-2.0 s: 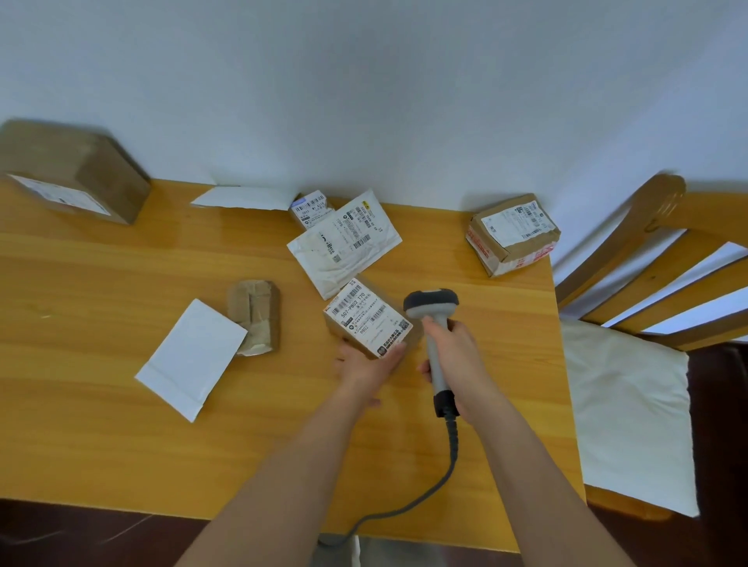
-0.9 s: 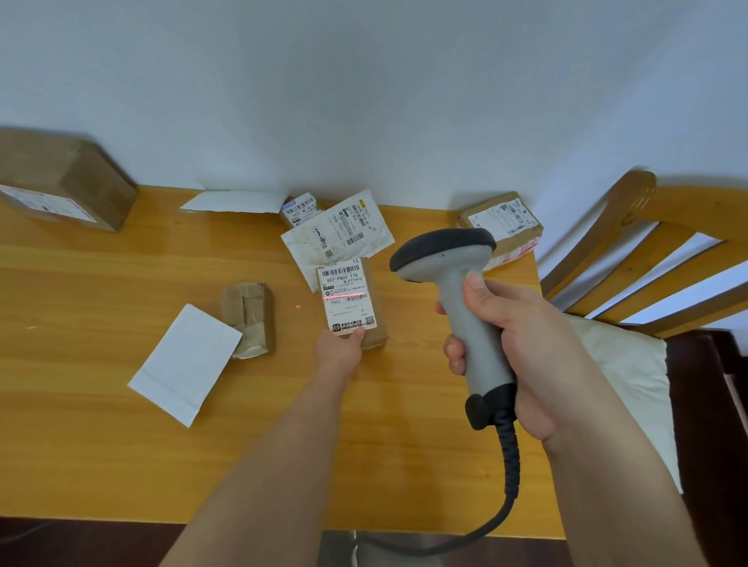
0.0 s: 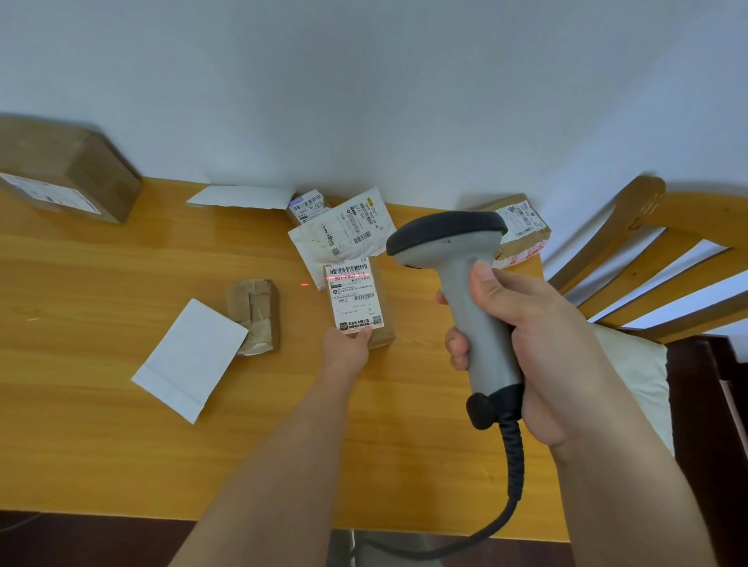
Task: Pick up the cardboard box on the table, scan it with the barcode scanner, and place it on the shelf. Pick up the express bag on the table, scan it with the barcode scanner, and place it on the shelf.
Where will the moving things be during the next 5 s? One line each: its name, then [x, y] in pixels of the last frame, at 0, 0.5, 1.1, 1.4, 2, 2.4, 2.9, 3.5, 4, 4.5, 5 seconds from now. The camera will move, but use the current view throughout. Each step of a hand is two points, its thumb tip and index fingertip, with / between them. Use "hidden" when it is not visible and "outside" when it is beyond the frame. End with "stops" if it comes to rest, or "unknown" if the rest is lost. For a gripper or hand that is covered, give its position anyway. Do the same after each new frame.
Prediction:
gray barcode scanner: [472, 306] [466, 303] [291, 292] outside hidden hidden hidden hidden hidden hidden hidden
brown cardboard box with white label: [358, 300] [357, 301] [122, 300] hidden hidden hidden hidden hidden hidden hidden hidden
left hand: [365, 326]/[353, 327] [365, 328]/[352, 330] [207, 333]/[209, 322] outside unknown
right hand: [462, 257]/[434, 289] [445, 266]/[427, 284] [230, 308]/[260, 284] outside unknown

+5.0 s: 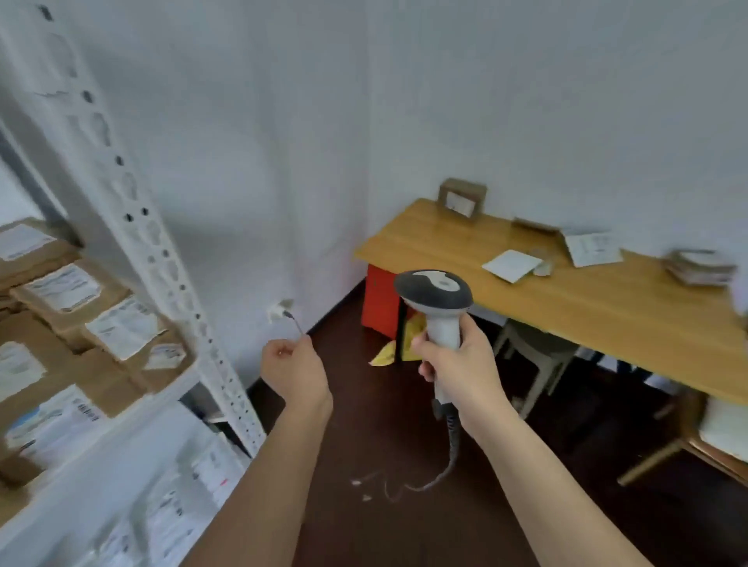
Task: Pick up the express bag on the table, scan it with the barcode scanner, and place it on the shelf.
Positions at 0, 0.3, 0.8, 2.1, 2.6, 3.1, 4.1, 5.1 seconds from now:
gray barcode scanner: [441, 327] [636, 313] [688, 246] [653, 248] [655, 254] [646, 250] [658, 230] [659, 234]
white express bag with yellow logo: [591, 248] [591, 248] [591, 248] [601, 266] [601, 283] [595, 284] [596, 285] [586, 285]
left hand: [303, 339]/[297, 349] [472, 289]/[471, 291] [570, 251]/[568, 247] [587, 266]/[589, 270] [592, 284]/[579, 282] [601, 296]/[603, 284] [599, 295]/[604, 287] [591, 290]/[566, 286]
right hand: [415, 338]/[422, 327] [607, 315]/[617, 303] [662, 248]/[673, 244] [639, 248]/[642, 246] [647, 248]/[645, 251] [646, 242]/[636, 248] [657, 220]/[646, 226] [657, 226]/[648, 232]

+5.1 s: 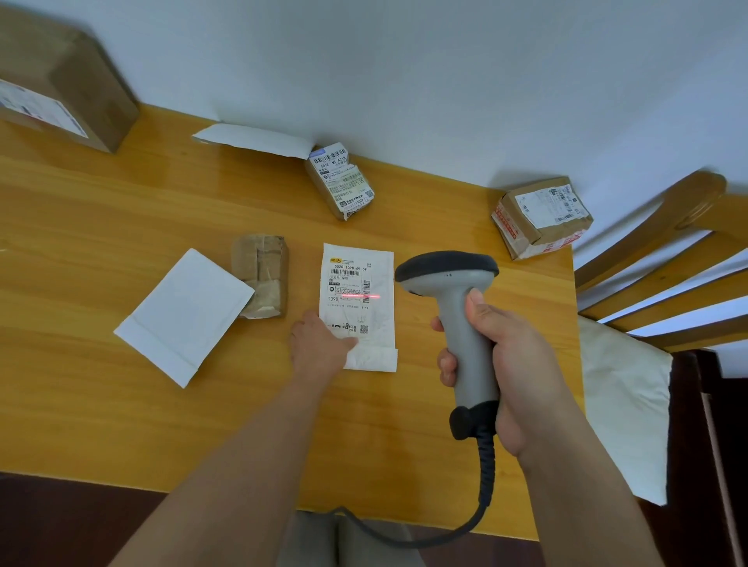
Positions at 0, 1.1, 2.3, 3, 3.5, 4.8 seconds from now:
gray barcode scanner: [463, 330] outside hidden hidden hidden hidden
white express bag with yellow logo: [358, 306] outside hidden hidden hidden hidden
left hand: [360, 337]/[320, 320] outside unknown
right hand: [460, 287]/[436, 314] outside unknown

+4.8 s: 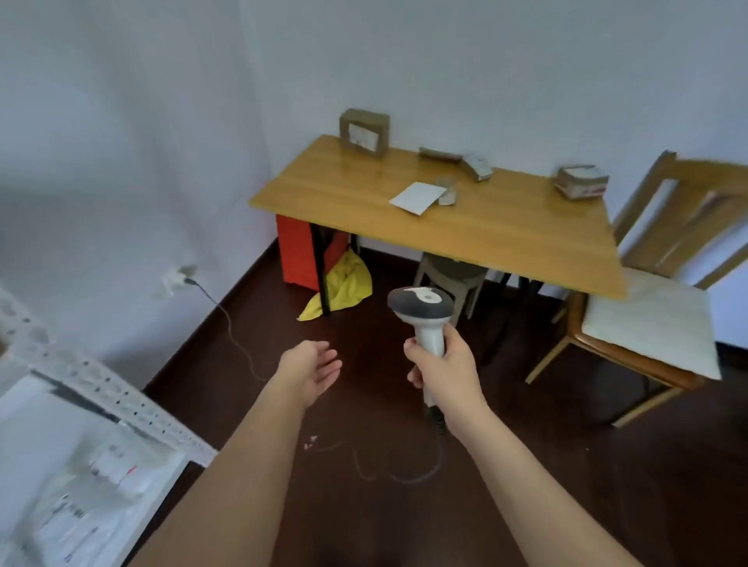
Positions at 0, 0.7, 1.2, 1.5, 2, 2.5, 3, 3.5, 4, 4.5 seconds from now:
gray barcode scanner: [428, 339] [514, 164] [477, 150] [459, 140] [445, 158] [437, 164] [435, 155] [443, 141] [444, 161] [410, 176]
white express bag with gray sticker: [417, 198] [417, 198] [417, 198] [414, 194] [397, 199] [398, 200] [399, 198] [400, 195] [396, 205] [366, 216]
left hand: [325, 350]/[332, 346] [446, 207]/[447, 212] [437, 205]/[436, 208] [432, 218]/[420, 210] [400, 213]/[394, 212] [423, 225]/[405, 214] [417, 226]/[406, 214] [416, 224]/[407, 214] [403, 223]/[379, 230] [377, 244]/[369, 240]
right hand: [409, 340]/[411, 327] [506, 158]/[505, 157] [471, 148]/[471, 145] [452, 140]/[454, 134] [438, 156]/[434, 155] [430, 161]/[427, 162] [427, 148]/[426, 155] [435, 134]/[434, 141] [436, 156]/[433, 162] [400, 172]/[400, 174]

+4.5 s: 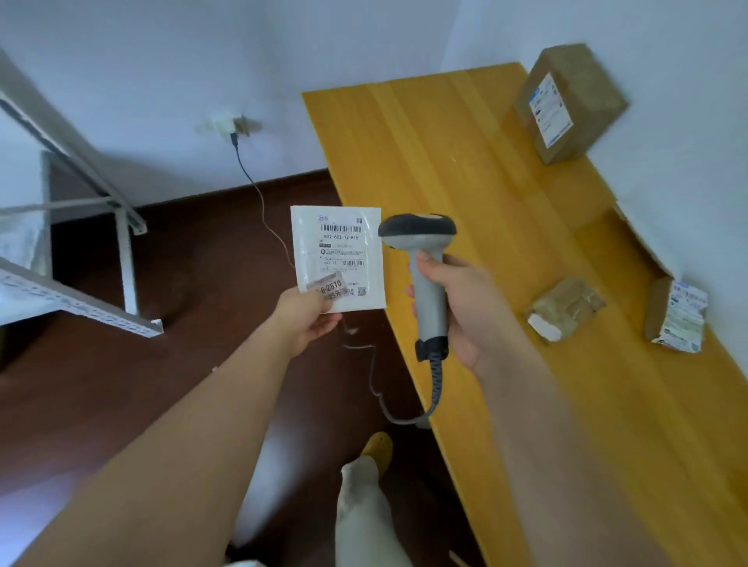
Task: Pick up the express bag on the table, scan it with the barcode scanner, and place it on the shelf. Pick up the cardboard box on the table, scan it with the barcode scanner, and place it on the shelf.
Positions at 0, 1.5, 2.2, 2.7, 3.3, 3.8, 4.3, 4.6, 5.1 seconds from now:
gray barcode scanner: [425, 278] outside outside outside outside outside outside outside outside
white express bag with gray sticker: [338, 258] outside outside outside outside stops
left hand: [328, 307]/[331, 289] outside outside outside outside outside [93, 355]/[123, 352] [354, 324]/[365, 331] [550, 328]/[544, 327]
right hand: [415, 254]/[411, 258] outside outside outside outside outside outside outside outside

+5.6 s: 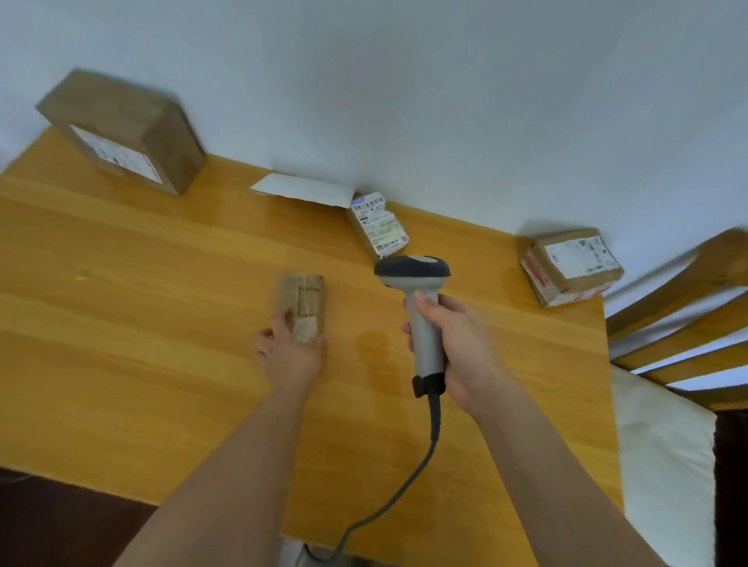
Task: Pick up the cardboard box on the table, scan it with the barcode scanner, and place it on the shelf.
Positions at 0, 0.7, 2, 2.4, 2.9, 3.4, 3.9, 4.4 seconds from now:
gray barcode scanner: [422, 318] [351, 309] [323, 292] outside hidden hidden hidden hidden
small taped cardboard box: [302, 306] [271, 301] [259, 309] outside hidden hidden hidden hidden
left hand: [327, 334]/[288, 312] [277, 323]/[226, 320] [267, 345]/[252, 344] outside unknown
right hand: [413, 295]/[406, 296] [337, 287]/[329, 295] [304, 262]/[297, 270] outside unknown

